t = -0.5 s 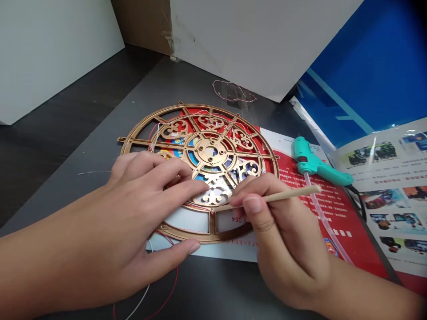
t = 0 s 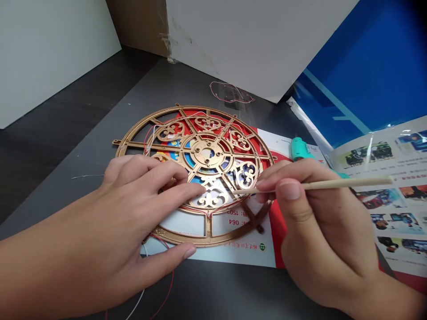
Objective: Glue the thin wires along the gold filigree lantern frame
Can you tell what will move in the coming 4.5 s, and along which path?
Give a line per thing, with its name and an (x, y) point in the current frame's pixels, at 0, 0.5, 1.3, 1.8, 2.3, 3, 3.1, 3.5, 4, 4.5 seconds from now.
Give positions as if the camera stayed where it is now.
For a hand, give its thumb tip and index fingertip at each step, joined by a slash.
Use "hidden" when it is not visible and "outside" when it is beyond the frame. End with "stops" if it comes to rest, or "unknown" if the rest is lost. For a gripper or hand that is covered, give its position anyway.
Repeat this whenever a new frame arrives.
thin wooden stick: (310, 186) (274, 197) (266, 202) (374, 165) (285, 196) (288, 199) (282, 200) (278, 198) (273, 204) (264, 211)
left hand: (182, 228)/(200, 195) (182, 227)/(198, 195) (176, 228)/(197, 196) (167, 231)/(191, 192) (165, 228)/(196, 190) (192, 250)/(208, 211) (186, 244)/(207, 207) (185, 227)/(217, 203) stops
right hand: (271, 176)/(261, 206) (236, 195)/(242, 217) (230, 204)/(239, 225) (294, 160)/(294, 175) (256, 194)/(243, 206) (256, 199)/(250, 216) (254, 197)/(246, 215) (253, 195)/(242, 211) (242, 199)/(244, 226) (228, 207)/(232, 233)

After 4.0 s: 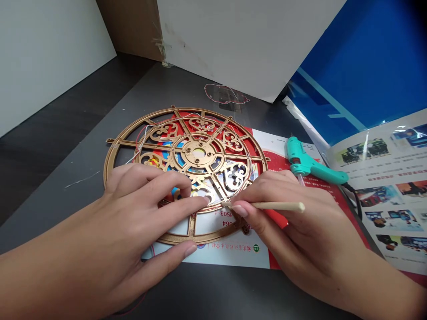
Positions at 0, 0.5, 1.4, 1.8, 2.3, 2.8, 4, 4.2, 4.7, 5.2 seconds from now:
thin wooden stick: (264, 205) (254, 213) (257, 189) (261, 189) (260, 194) (264, 187) (285, 184) (278, 185) stops
right hand: (233, 201)/(236, 228) (219, 210)/(223, 235) (223, 186)/(234, 225) (227, 188)/(236, 225) (224, 192)/(240, 223) (238, 182)/(245, 211) (245, 180)/(255, 209) stops

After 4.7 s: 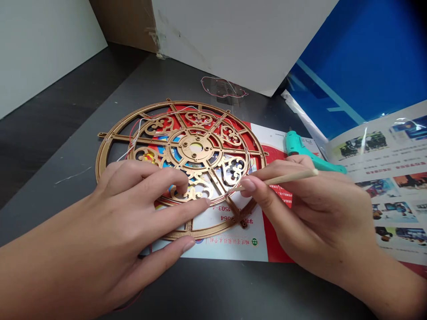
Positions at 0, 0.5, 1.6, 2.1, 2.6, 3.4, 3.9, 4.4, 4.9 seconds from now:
thin wooden stick: (277, 180) (276, 179) (289, 182) (275, 193) (275, 192) (250, 193) (246, 195) (248, 194) (259, 193)
left hand: (170, 224)/(205, 204) (170, 225)/(208, 204) (185, 246)/(202, 218) (171, 223)/(214, 201) (173, 222)/(209, 204) (175, 225)/(200, 208) (183, 227)/(203, 210) (176, 223)/(204, 208) (176, 224)/(203, 207)
right hand: (243, 176)/(251, 205) (245, 176)/(253, 206) (253, 172)/(258, 202) (245, 186)/(252, 220) (237, 183)/(240, 214) (217, 191)/(227, 220) (206, 196)/(222, 222) (216, 195)/(234, 230) (223, 191)/(234, 218)

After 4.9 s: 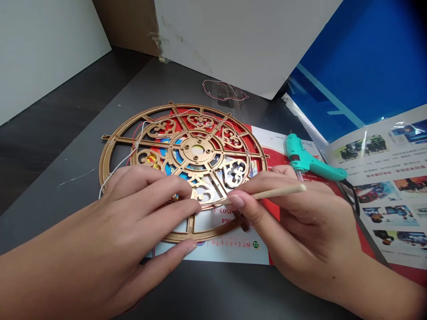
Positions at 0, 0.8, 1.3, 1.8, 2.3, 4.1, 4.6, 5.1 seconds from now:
thin wooden stick: (260, 196) (252, 207) (252, 215) (251, 203) (255, 198) (296, 182) (284, 207) (277, 220)
left hand: (177, 226)/(204, 209) (174, 230)/(203, 213) (172, 228)/(200, 213) (178, 232)/(204, 214) (182, 226)/(209, 206) (175, 234)/(201, 206) (135, 225)/(168, 214) (143, 199)/(171, 200)
right hand: (224, 193)/(236, 220) (220, 204)/(237, 246) (215, 209)/(227, 240) (217, 202)/(231, 242) (226, 193)/(236, 230) (253, 184)/(252, 205) unknown

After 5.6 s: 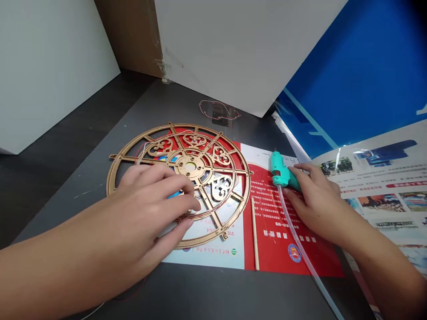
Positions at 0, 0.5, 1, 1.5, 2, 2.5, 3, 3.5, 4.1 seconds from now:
thin wooden stick: (255, 233) (255, 233) (235, 256) (226, 250) (216, 243) (214, 237) (224, 252) (242, 203) (256, 163)
left hand: (190, 212)/(194, 219) (163, 194)/(178, 188) (172, 203)/(183, 202) (172, 205)/(185, 205) (174, 205)/(186, 206) (171, 206)/(183, 209) (172, 208)/(185, 212) (172, 216)/(188, 218) (163, 208)/(187, 211)
right hand: (285, 181)/(281, 170) (262, 240)/(279, 270) (253, 275)/(259, 314) (236, 285)/(257, 300) (248, 262)/(254, 299) (243, 240)/(269, 266) (244, 266)/(238, 292) unknown

